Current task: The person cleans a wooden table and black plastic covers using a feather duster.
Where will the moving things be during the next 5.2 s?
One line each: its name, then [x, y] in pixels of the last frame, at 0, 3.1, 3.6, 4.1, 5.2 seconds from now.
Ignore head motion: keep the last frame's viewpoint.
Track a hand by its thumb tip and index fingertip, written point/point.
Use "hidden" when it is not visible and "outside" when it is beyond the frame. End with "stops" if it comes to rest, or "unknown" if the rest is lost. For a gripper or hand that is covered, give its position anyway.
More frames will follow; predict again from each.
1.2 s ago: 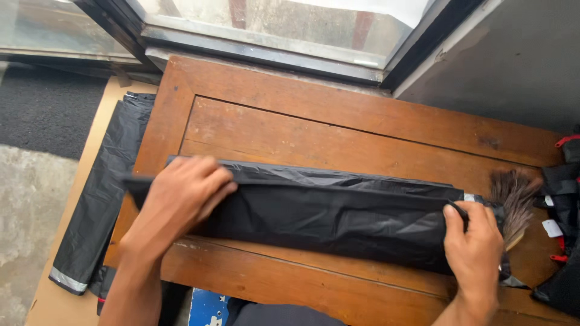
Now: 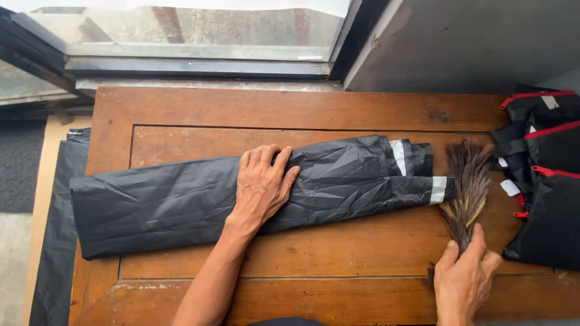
folded black plastic cover with reflective strips: [258, 195] [220, 207] [229, 211] [260, 218] [307, 232]
brown feather duster: [465, 204] [313, 226] [313, 226] [313, 226] [403, 228]
left hand: [296, 166]/[288, 150] [293, 199]/[272, 155] [294, 195]/[278, 156] [320, 202]/[308, 165] [324, 199]/[323, 190]

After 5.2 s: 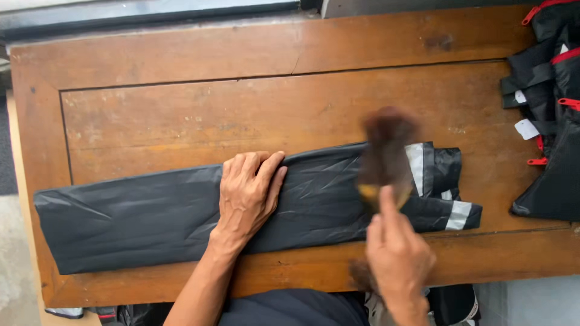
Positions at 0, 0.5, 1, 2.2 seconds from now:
folded black plastic cover with reflective strips: [263, 206] [273, 197] [284, 187] [255, 186]
brown feather duster: [384, 190] [385, 198] [353, 202] [354, 179]
left hand: [282, 166]/[281, 155] [302, 153]/[303, 146] [294, 144]/[307, 118] [246, 137]/[250, 127]
right hand: [376, 217]/[384, 191] [385, 226]/[386, 199] [366, 228]/[366, 202] [354, 205]/[357, 176]

